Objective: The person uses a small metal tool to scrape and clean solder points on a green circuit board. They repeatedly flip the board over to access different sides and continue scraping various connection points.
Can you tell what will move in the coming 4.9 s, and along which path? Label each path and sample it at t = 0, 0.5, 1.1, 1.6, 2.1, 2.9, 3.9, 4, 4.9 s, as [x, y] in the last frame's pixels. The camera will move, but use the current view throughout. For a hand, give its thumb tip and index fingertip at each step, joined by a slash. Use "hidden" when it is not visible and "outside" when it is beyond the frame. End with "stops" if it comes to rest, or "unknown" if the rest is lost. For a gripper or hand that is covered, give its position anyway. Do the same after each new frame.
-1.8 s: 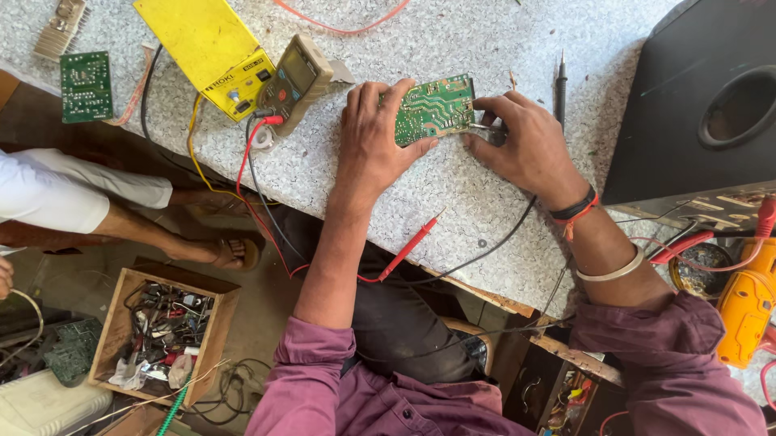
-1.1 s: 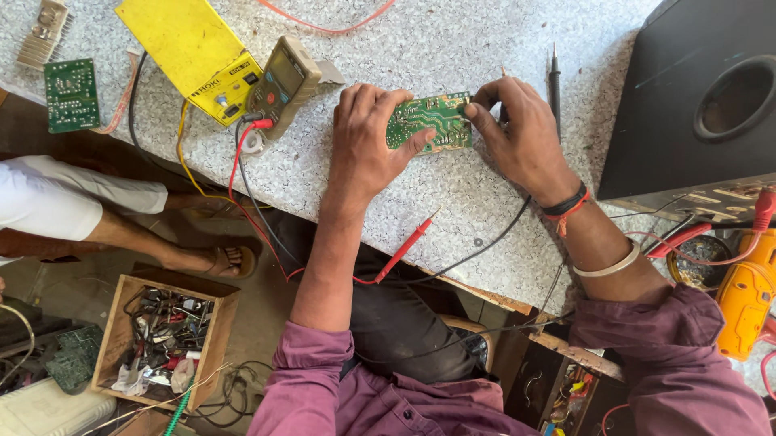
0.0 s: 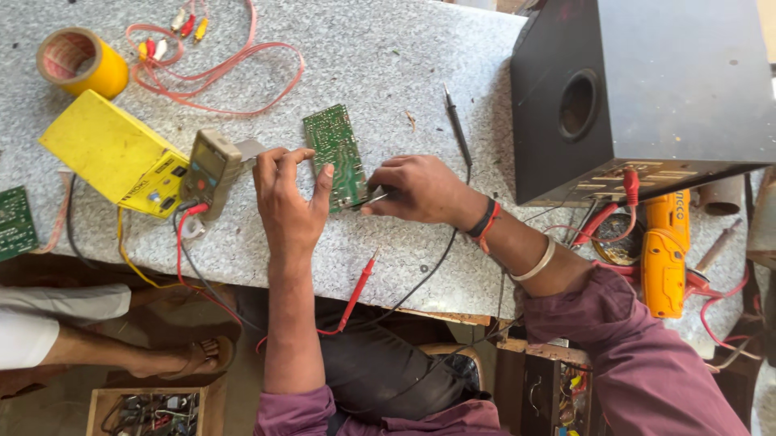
small metal scraping tool: [376, 197] [369, 187] [368, 184] [385, 181] [391, 176] [389, 177] [393, 179] stops
left hand: [335, 166]/[309, 154] [363, 190]/[315, 143] [352, 189]/[311, 144] [339, 175]/[310, 141] [346, 163]/[307, 133] [339, 160]/[298, 125] [341, 161]/[304, 128] stops
right hand: [368, 215]/[378, 192] [369, 195]/[356, 182] [371, 188]/[355, 178] [382, 188]/[361, 174] [383, 185]/[375, 178] stops

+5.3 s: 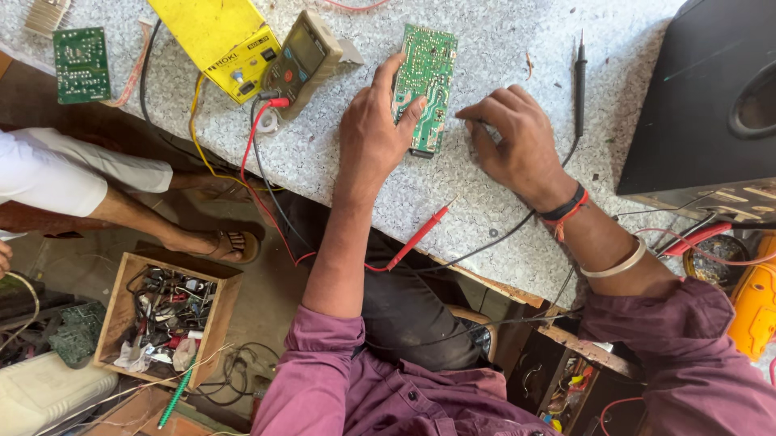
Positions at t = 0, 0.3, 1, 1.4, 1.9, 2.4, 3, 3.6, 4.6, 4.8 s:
small metal scraping tool: [485, 126] [478, 136] [478, 135] [478, 133] [475, 139] [473, 135] [470, 140] [471, 133] stops
right hand: [474, 124]/[465, 121] [471, 128]/[457, 129] [468, 131]/[459, 127] [468, 131]/[457, 125] [467, 137]/[455, 132] [465, 133]/[455, 128] stops

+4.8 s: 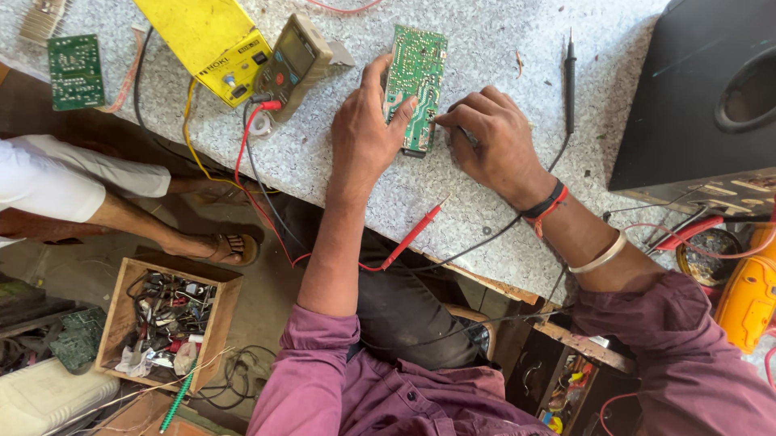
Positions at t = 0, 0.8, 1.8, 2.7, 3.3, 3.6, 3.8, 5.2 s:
right hand: [459, 130]/[443, 125] [455, 131]/[441, 125] [459, 134]/[443, 128] [457, 141]/[443, 136] stops

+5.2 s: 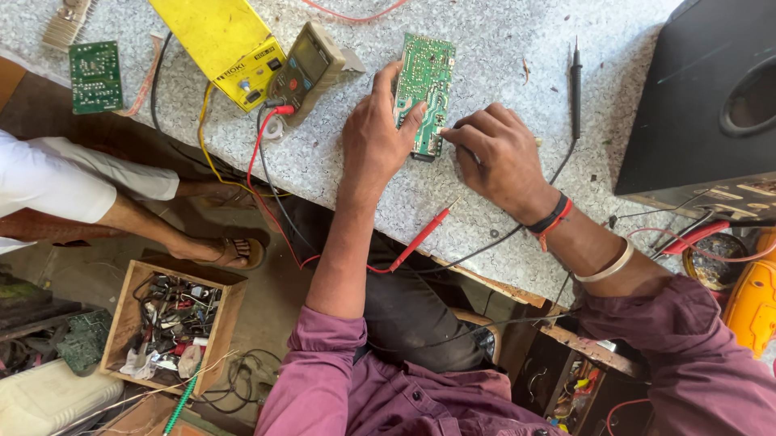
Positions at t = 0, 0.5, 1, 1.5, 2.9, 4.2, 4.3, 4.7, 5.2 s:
small metal scraping tool: [470, 148] [468, 150] [467, 151] [468, 148] [470, 153] [459, 151] [459, 151] [455, 156] [455, 150]
left hand: [429, 102]/[398, 56] [431, 100]/[398, 55] [430, 99]/[400, 52] [427, 101]/[396, 57] [429, 100]/[398, 54] [416, 107]/[390, 65] stops
right hand: [461, 146]/[447, 139] [462, 150]/[447, 140] [460, 148]/[445, 142] [461, 148]/[450, 142] [458, 152]/[448, 142] [449, 153]/[442, 144] stops

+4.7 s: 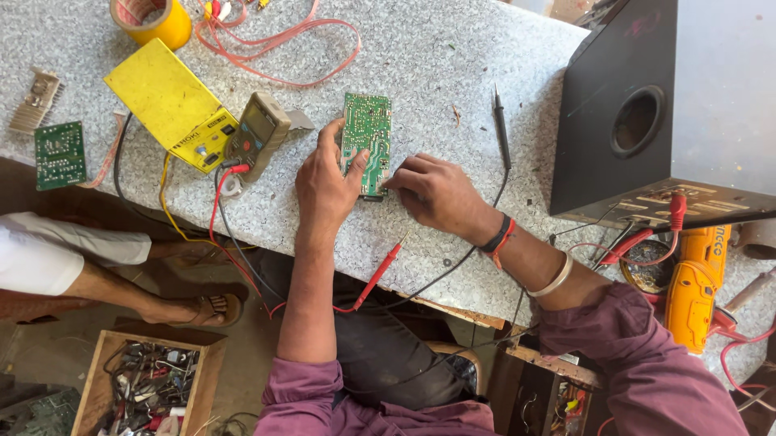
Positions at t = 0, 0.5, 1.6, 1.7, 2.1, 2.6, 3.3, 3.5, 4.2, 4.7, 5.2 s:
long green circuit board: [366, 145] [366, 144] [374, 151] [374, 150] [372, 129] [375, 133] [370, 148] [377, 143] [402, 138] stops
small metal scraping tool: [409, 193] [408, 187] [427, 161] [427, 161] [422, 160] [422, 157] [414, 193] [420, 177] [439, 148] [438, 148] [422, 175]
left hand: [369, 150]/[340, 117] [368, 153]/[340, 121] [396, 185]/[351, 125] [395, 180]/[352, 122] [368, 167]/[356, 111] [360, 170]/[357, 133] [330, 139]/[326, 122] [342, 139]/[333, 122] [383, 170]/[354, 148] [373, 168]/[354, 145] [368, 161]/[350, 137]
right hand: [401, 192]/[391, 185] [400, 190]/[392, 183] [412, 162]/[406, 152] [412, 162]/[406, 151] [408, 164]/[402, 152] [407, 161]/[402, 146] [402, 198]/[396, 189] [409, 183]/[400, 173] [421, 150]/[421, 140] [422, 150]/[420, 141] [412, 179]/[407, 172]

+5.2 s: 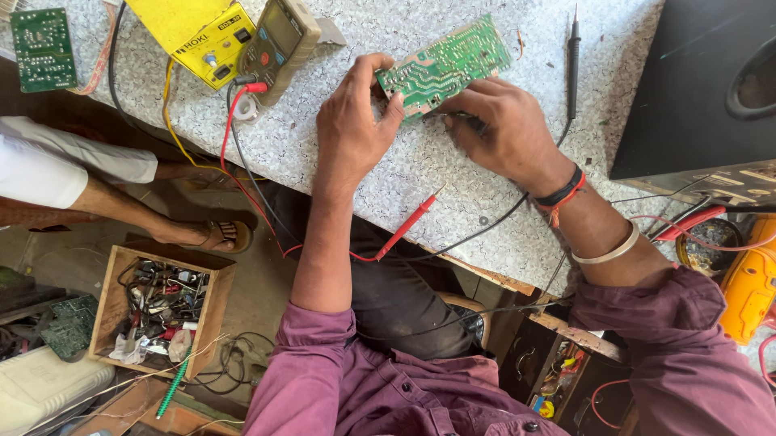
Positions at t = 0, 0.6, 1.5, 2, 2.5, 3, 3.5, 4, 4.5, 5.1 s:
long green circuit board: [443, 69] [422, 58] [414, 64] stops
small metal scraping tool: [463, 117] [477, 106] [469, 117] [470, 110] [468, 115] [470, 112] [468, 115] [468, 117] [468, 119] [475, 110]
left hand: [403, 95]/[386, 63] [439, 126]/[385, 38] [438, 134]/[397, 50] stops
right hand: [451, 121]/[446, 113] [456, 107]/[458, 95] [464, 119]/[449, 114] [465, 110]/[449, 104] [462, 111]/[450, 108] [469, 115]/[441, 108] [467, 115]/[445, 109] [471, 117]/[448, 113] [466, 119]/[445, 113] [472, 111]/[452, 108]

